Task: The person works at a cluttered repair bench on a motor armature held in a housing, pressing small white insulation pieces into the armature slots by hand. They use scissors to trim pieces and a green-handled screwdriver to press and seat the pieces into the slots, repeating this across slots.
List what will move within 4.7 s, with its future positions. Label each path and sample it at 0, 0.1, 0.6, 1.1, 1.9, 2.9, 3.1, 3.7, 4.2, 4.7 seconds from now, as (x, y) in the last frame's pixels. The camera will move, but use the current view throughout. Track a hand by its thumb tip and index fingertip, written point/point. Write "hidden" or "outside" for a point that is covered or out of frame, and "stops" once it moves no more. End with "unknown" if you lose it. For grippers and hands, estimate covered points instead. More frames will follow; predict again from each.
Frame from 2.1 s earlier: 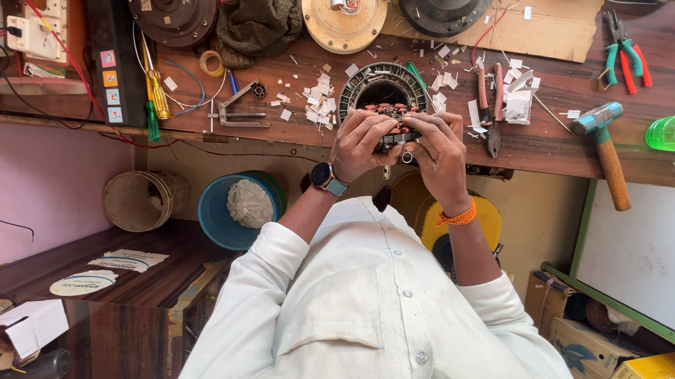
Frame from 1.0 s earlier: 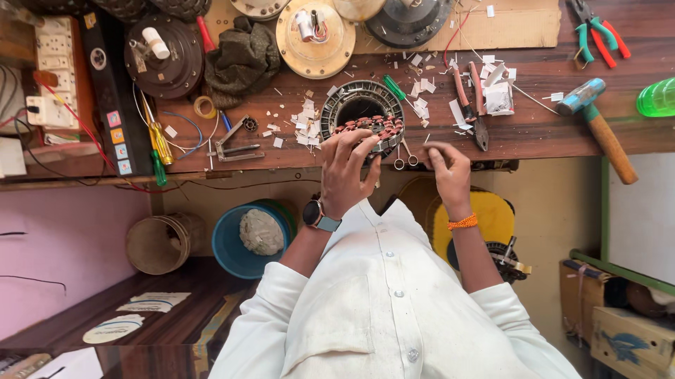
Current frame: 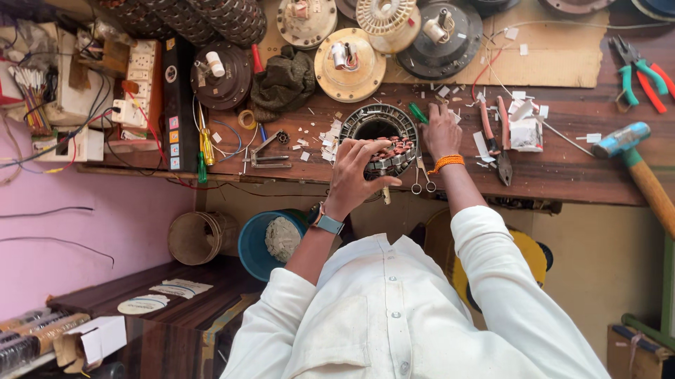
copper-wound motor armature: (388, 158) (389, 158) (387, 154) (390, 155) (388, 155) (388, 152) (387, 153) (385, 146) stops
green-handled screwdriver: (420, 115) (417, 115) (457, 150) (438, 157) (446, 156) (425, 190) (431, 192) (420, 158) hidden hidden
left hand: (402, 179)/(388, 142) (399, 177)/(392, 143) (398, 171)/(396, 142) (398, 171)/(401, 143) (400, 172)/(405, 146) (404, 166)/(407, 144) (403, 169)/(406, 145) (383, 154)/(393, 134) (375, 168)/(385, 149) (363, 167)/(391, 151)
right hand: (412, 111)/(423, 85) (419, 102)/(421, 75) (444, 152)/(450, 137) (422, 162)/(432, 150) (428, 157)/(433, 148) (408, 185)/(413, 173) (410, 182)/(414, 173) (402, 146)/(403, 148) (432, 166)/(424, 163) (426, 159)/(424, 147)

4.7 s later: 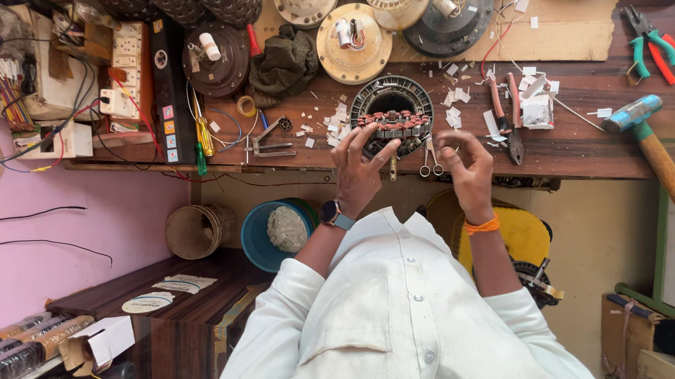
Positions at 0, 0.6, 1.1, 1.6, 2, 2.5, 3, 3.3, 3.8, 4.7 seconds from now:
steel scissors: (430, 157) (430, 157) (430, 157) (430, 157) (430, 157) (430, 157) (430, 157) (430, 157) (434, 169) (463, 141)
small white insulation piece: hidden hidden hidden hidden hidden hidden (325, 137) (322, 136) (338, 147) (394, 176)
left hand: (373, 151)/(405, 134) (396, 146)/(411, 116) (399, 142)/(414, 124) (398, 144)/(394, 113) (336, 159)/(309, 122) (360, 149)/(330, 118) (343, 121)/(331, 121) (331, 124)/(325, 122) (342, 142)/(339, 139) (389, 175)/(388, 171)
right hand: (441, 140)/(439, 128) (406, 146)/(406, 126) (420, 150)/(407, 143) (423, 148)/(414, 141) (448, 189)/(434, 179) (454, 190)/(437, 180) (454, 183)/(438, 172) (439, 165)/(435, 159) (431, 179)/(451, 150) (398, 179)/(406, 168)

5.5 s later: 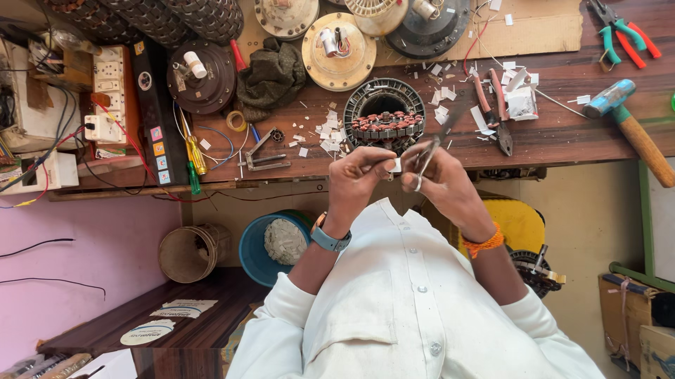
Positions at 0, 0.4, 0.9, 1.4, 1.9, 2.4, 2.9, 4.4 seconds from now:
steel scissors: (438, 142) (393, 179) (393, 174) (399, 170) (453, 127) (424, 147) (434, 147) (397, 176)
small white insulation piece: (395, 165) (376, 146) (374, 146) (375, 145) (388, 180) (396, 177) (395, 172) (376, 146)
left hand: (393, 163)/(393, 153) (369, 137)/(371, 135) (367, 138)/(369, 135) (367, 137)/(371, 134) (386, 183)/(374, 162) (390, 176)/(389, 172) (387, 177)/(386, 166) (368, 141)/(371, 135)
right hand: (404, 180)/(403, 161) (399, 229)/(383, 213) (399, 223)/(383, 206) (406, 220)/(406, 217) (402, 180)/(402, 155) (394, 181)/(394, 166) (393, 173)/(401, 162) (405, 229)/(388, 207)

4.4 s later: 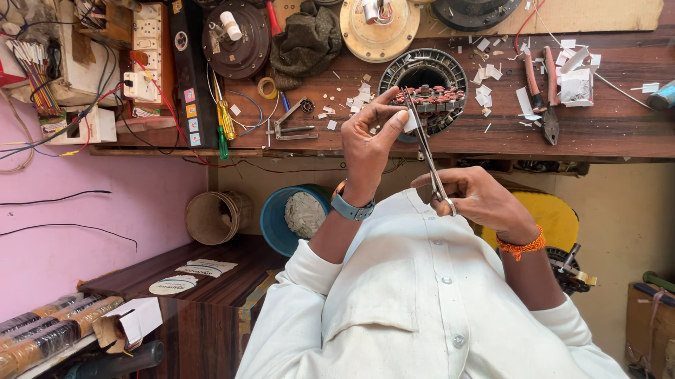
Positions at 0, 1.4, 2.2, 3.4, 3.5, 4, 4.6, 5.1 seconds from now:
steel scissors: (428, 156) (423, 157) (431, 161) (451, 138) stops
small white insulation piece: (410, 122) (406, 121) (407, 124) (427, 159) (433, 160) (424, 152) (431, 138) (437, 143)
left hand: (402, 115)/(406, 110) (395, 121)/(399, 117) (401, 121)/(405, 118) (421, 161)/(421, 158) (425, 161)/(426, 159) (422, 151)/(422, 149) (425, 145)/(424, 136) (435, 145)/(432, 140)
right hand: (431, 211)/(415, 187) (432, 219)/(423, 200) (442, 218)/(438, 207) (435, 165)/(435, 155) (435, 167)/(437, 160) (434, 158)/(435, 147) (432, 135)/(428, 133) (443, 138)/(438, 128)

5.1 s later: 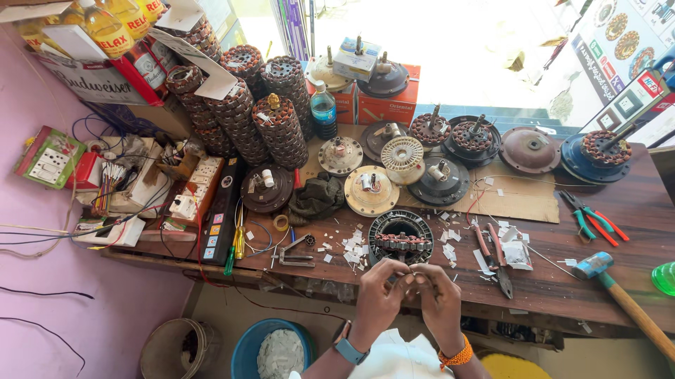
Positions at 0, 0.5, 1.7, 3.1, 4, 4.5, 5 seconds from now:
small white insulation piece: (412, 276) (410, 288) (402, 288) (421, 235) stops
left hand: (411, 275)/(408, 271) (407, 286)/(406, 288) (403, 293)/(402, 284) (408, 249)/(416, 222) (409, 244)/(416, 225) (420, 241)/(419, 214) (416, 245)/(418, 232)
right hand: (418, 275)/(413, 266) (407, 294)/(416, 289) (407, 299)/(408, 291) (422, 231)/(424, 225) (423, 242)/(419, 235) (429, 240)/(423, 235) (432, 247)/(424, 243)

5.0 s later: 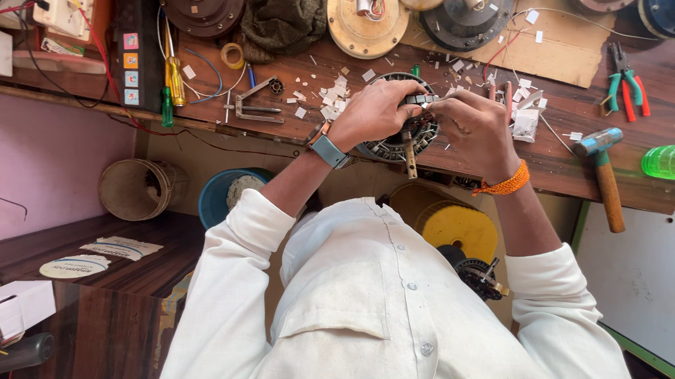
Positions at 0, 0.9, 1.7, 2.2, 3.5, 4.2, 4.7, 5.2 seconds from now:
copper-wound motor armature: (411, 107) (405, 124) (404, 140) (405, 136) (417, 129) stops
green-handled screwdriver: (416, 72) (416, 72) (416, 72) (416, 72) (464, 67) (460, 152) (458, 153) (451, 140)
left hand: (420, 111)/(425, 92) (414, 128)/(421, 107) (414, 158)/(403, 141) (414, 158)/(402, 142) (411, 154)/(420, 125) (417, 156)/(425, 130) (418, 155)/(425, 128) (413, 151)/(425, 128)
right hand: (441, 116)/(434, 110) (419, 124)/(424, 117) (409, 164)/(416, 142) (419, 156)/(429, 132) (479, 38)/(474, 33) (449, 154)/(469, 140) (444, 151)/(463, 139) (441, 140)/(439, 130)

